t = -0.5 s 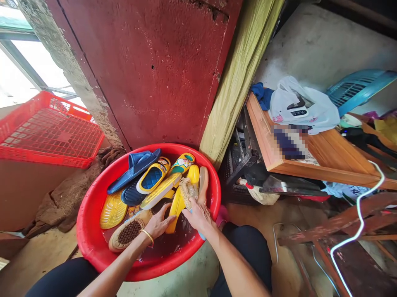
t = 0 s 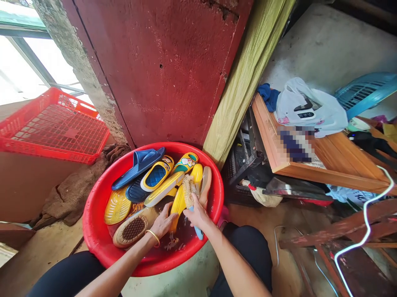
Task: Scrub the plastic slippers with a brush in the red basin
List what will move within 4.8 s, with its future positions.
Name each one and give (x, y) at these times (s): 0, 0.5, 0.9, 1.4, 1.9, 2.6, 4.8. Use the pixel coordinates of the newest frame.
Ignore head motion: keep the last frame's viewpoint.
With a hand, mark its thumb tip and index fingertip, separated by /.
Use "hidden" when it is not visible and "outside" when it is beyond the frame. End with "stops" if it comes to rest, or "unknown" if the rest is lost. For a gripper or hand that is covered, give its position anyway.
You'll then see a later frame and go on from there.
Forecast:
scrub brush with blue handle: (192, 204) (191, 205) (191, 204) (191, 205) (191, 204) (191, 204) (192, 227)
left hand: (176, 214)/(175, 205) (179, 217)/(178, 208) (181, 218)/(178, 208) (180, 218)/(180, 207) (179, 213)/(180, 210) (177, 220)/(182, 210) (171, 198)/(173, 199)
right hand: (185, 211)/(191, 192) (182, 214)/(194, 193) (182, 214)/(194, 193) (184, 218)/(194, 192) (183, 215)/(193, 191) (185, 216)/(195, 193) (190, 229)/(183, 225)

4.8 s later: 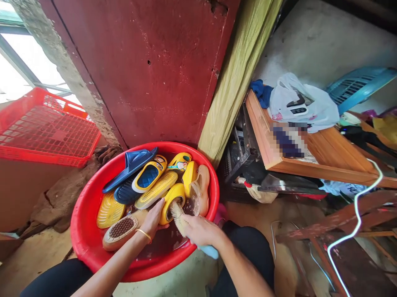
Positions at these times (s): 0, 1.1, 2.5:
scrub brush with blue handle: (188, 228) (185, 220) (189, 225)
right hand: (185, 230)/(178, 227) (185, 228)/(181, 223) (184, 216)/(180, 213)

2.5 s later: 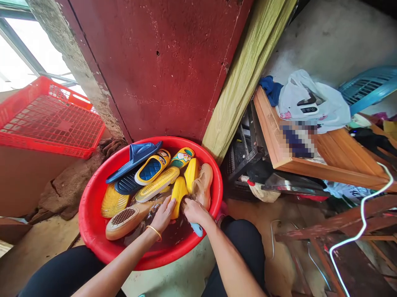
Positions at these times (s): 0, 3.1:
scrub brush with blue handle: (192, 219) (191, 204)
plain yellow slipper: (178, 196) (154, 179)
left hand: (175, 198)/(174, 196) (164, 193)/(154, 176)
right hand: (187, 210)/(183, 207) (188, 210)/(181, 192)

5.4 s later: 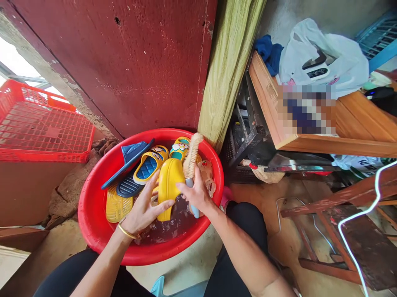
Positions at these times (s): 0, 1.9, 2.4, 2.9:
scrub brush with blue handle: (191, 169) (164, 199) (171, 180) (175, 183)
plain yellow slipper: (169, 186) (169, 167) hidden hidden
beige strapped sandal: hidden (161, 197) (161, 198) (150, 204)
left hand: (172, 199)/(165, 176) (160, 217)/(152, 198) (155, 211)/(156, 199) (145, 199)/(151, 205)
right hand: (179, 183)/(191, 163) (183, 208)/(167, 199) (186, 201)/(170, 189) (186, 200)/(176, 188)

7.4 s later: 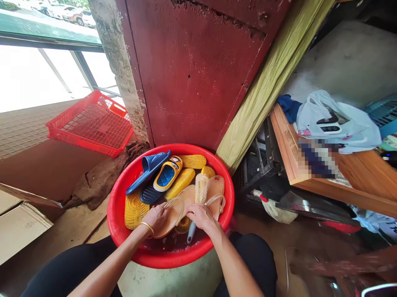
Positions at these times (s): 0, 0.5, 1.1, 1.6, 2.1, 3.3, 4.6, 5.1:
scrub brush with blue handle: (198, 204) (198, 203) (202, 199) (197, 204) (198, 209) (200, 194) (197, 185) (185, 207)
beige strapped sandal: hidden hidden (173, 211) (171, 192) (177, 199) (176, 187) (181, 188) (172, 176)
right hand: (189, 213)/(185, 215) (191, 214)/(186, 216) (199, 204)/(194, 198) (198, 219)/(193, 203) (198, 221)/(193, 212) (207, 220)/(209, 197) (203, 205)/(203, 191) (198, 224)/(192, 213)

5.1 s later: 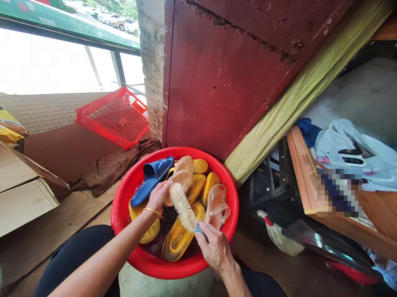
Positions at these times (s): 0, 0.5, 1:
scrub brush with blue handle: (188, 214) (190, 193) (189, 214)
beige strapped sandal: (180, 179) (183, 187) (183, 190)
left hand: (173, 181)/(172, 183) (185, 203)/(179, 195) (183, 193)/(180, 189)
right hand: (199, 236)/(195, 222) (195, 206)/(193, 206) (194, 231)/(193, 218)

